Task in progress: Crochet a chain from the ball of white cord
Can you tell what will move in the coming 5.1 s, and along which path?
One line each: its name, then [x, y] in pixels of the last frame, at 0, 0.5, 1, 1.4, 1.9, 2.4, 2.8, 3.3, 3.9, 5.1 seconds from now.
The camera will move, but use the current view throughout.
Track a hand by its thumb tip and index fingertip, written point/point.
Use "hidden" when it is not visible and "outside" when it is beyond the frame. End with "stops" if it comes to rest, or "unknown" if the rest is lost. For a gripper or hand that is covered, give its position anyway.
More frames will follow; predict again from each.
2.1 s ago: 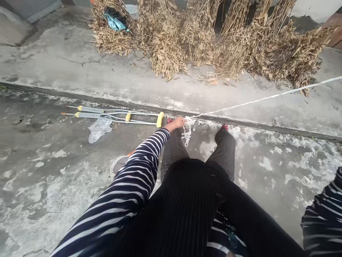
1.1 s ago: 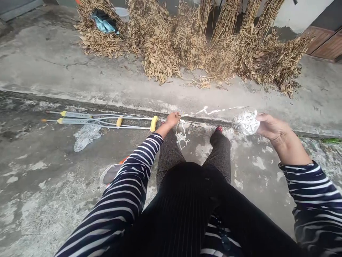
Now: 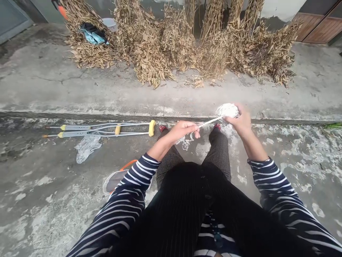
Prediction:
ball of white cord: [228, 112] [224, 109] [230, 99] [257, 81] [229, 94] [221, 120] [212, 135] [206, 134] [213, 128] [216, 90]
left hand: [201, 128]/[198, 136] [214, 129]/[212, 133] [198, 135]/[198, 140] [190, 130]/[190, 131] [222, 119]/[222, 122] [189, 119]/[186, 123] [194, 119]/[193, 122] [198, 123]/[194, 126] [203, 129]/[209, 125] [211, 92]/[201, 104]
right hand: [223, 117]/[228, 105] [219, 116]/[225, 101] [223, 108]/[229, 89] [247, 94]/[260, 64] [226, 103]/[227, 82] [222, 127]/[216, 115] [217, 139]/[204, 123] [211, 139]/[203, 123] [217, 129]/[205, 118] [223, 92]/[208, 71]

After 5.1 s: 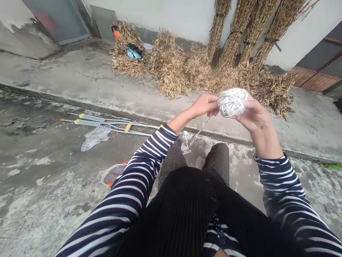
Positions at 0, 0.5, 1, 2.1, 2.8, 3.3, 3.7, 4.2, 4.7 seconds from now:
ball of white cord: [232, 102] [233, 103] [229, 99] [219, 104] [218, 117] [233, 103] [227, 102] [254, 72] [275, 73]
right hand: [239, 102]/[228, 90] [238, 104]/[229, 92] [235, 98]/[230, 90] [222, 102]/[216, 99] [223, 115]/[219, 110] [235, 103]/[233, 97] [231, 100]/[226, 95] [262, 71]/[257, 65] unknown

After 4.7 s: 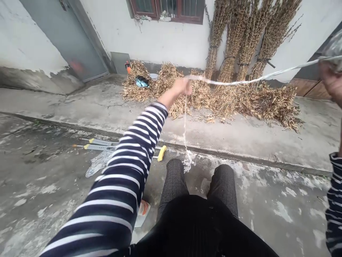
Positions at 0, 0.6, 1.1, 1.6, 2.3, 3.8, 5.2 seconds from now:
ball of white cord: [265, 97] [297, 99] [253, 114] [223, 135] [226, 129] [260, 116] [218, 160]

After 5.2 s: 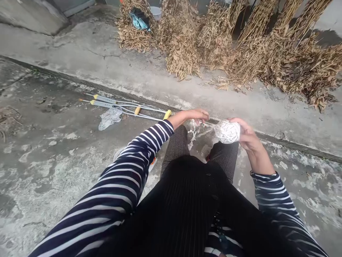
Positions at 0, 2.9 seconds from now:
ball of white cord: [227, 132] [315, 139]
left hand: [207, 120]/[209, 119] outside
right hand: [233, 138]/[230, 123] [320, 148]/[324, 134]

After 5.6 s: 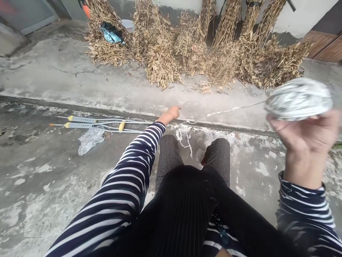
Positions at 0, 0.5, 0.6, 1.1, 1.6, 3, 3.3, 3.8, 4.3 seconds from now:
ball of white cord: [298, 99] [225, 127] [225, 132] [223, 134] [215, 136] [225, 133] [225, 137] [219, 140] [221, 141]
left hand: [181, 112]/[184, 112] [214, 125]/[214, 127] [211, 121]/[210, 124] [201, 113]/[196, 119] [195, 111]/[192, 114] [212, 129]/[209, 132] [198, 122]/[194, 126] [211, 133]/[212, 129] [207, 135]/[207, 139]
right hand: [288, 112]/[283, 86] [231, 130]/[223, 116] [232, 134]/[223, 119] [227, 135]/[220, 126] [220, 137]/[210, 127] [230, 133]/[223, 123] [230, 137]/[223, 128] [226, 142]/[219, 129] [226, 144]/[220, 131]

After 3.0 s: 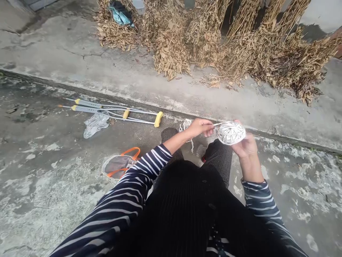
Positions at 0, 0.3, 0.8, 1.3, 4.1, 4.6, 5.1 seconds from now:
ball of white cord: [231, 133] [231, 137] [224, 139] [226, 141] [320, 132] [305, 127] [311, 132]
left hand: [218, 128]/[214, 129] [204, 119]/[199, 122] [217, 131]/[218, 127] [213, 133]/[211, 137] unknown
right hand: [237, 133]/[231, 122] [237, 138]/[230, 127] [231, 142]/[226, 128] [231, 144]/[226, 130] [329, 151]/[333, 129] [317, 144]/[318, 122] [320, 147]/[324, 127]

